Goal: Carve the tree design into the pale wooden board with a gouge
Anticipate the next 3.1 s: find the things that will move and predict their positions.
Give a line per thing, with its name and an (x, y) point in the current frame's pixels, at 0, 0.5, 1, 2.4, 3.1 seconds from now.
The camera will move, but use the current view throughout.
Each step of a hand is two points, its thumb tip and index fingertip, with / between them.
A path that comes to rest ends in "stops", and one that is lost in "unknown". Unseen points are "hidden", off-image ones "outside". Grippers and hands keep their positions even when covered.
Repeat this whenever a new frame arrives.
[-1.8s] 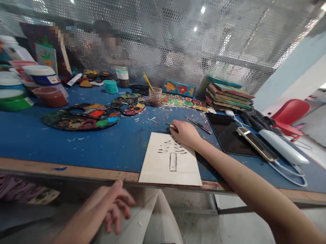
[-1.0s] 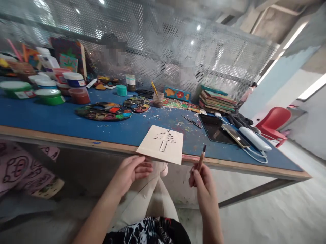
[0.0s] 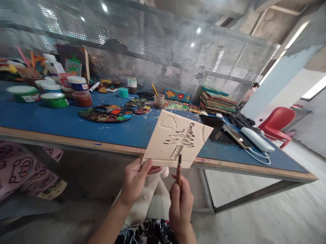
pale wooden board with tree design: (177, 139) (175, 145) (186, 169) hidden (209, 167)
wooden-handled gouge: (179, 173) (201, 178) (219, 175) hidden (258, 224)
left hand: (152, 158)/(155, 157) (155, 158)/(152, 151) (160, 167)/(157, 159) (203, 212)/(203, 164) (182, 179)/(177, 141)
right hand: (174, 184)/(171, 173) (190, 176)/(192, 176) (196, 192)/(190, 174) unknown

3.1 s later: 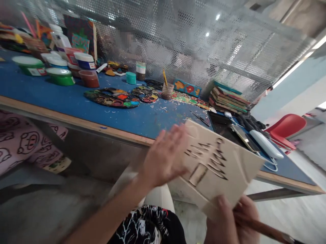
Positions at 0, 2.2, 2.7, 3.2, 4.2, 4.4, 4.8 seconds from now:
pale wooden board with tree design: (211, 165) hidden hidden (175, 136) (171, 139) (171, 135) (171, 135)
wooden-handled gouge: (265, 230) (187, 113) (187, 114) (175, 119) (184, 111) (179, 120) (180, 124)
right hand: (221, 196)/(227, 196) (194, 107)/(192, 106) (190, 115)/(188, 118) (174, 126)/(183, 124) (185, 116)/(185, 114) (184, 123)/(178, 119) (184, 123)/(181, 124)

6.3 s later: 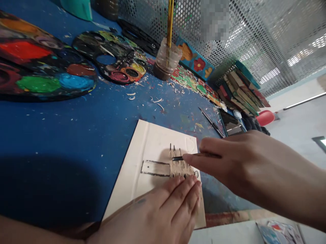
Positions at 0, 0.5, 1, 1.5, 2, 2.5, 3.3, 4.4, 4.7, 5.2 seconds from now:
pale wooden board with tree design: (159, 169) (159, 168) (160, 168) (161, 167) (162, 167) (162, 165) (163, 166) (162, 165) (163, 168) (175, 175)
wooden-handled gouge: (188, 157) (187, 158) (187, 161) (189, 159) (185, 161) (186, 157) (186, 156) (195, 153) (225, 191) (234, 222)
left hand: (182, 211)/(198, 187) (187, 223)/(205, 202) (184, 213)/(205, 188) (189, 210)/(211, 185) (188, 224)/(202, 200) (188, 236)/(203, 203) (186, 231)/(202, 201) (182, 225)/(200, 201) outside/(205, 213) outside/(207, 235)
right hand: (205, 167)/(202, 173) (205, 169)/(190, 166) (203, 166)/(185, 163) (208, 170)/(188, 165) (204, 178)/(193, 181) (202, 165)/(184, 159) (202, 163)/(184, 160) (203, 159)/(191, 150) (217, 197)/(214, 205) (214, 236)/outside

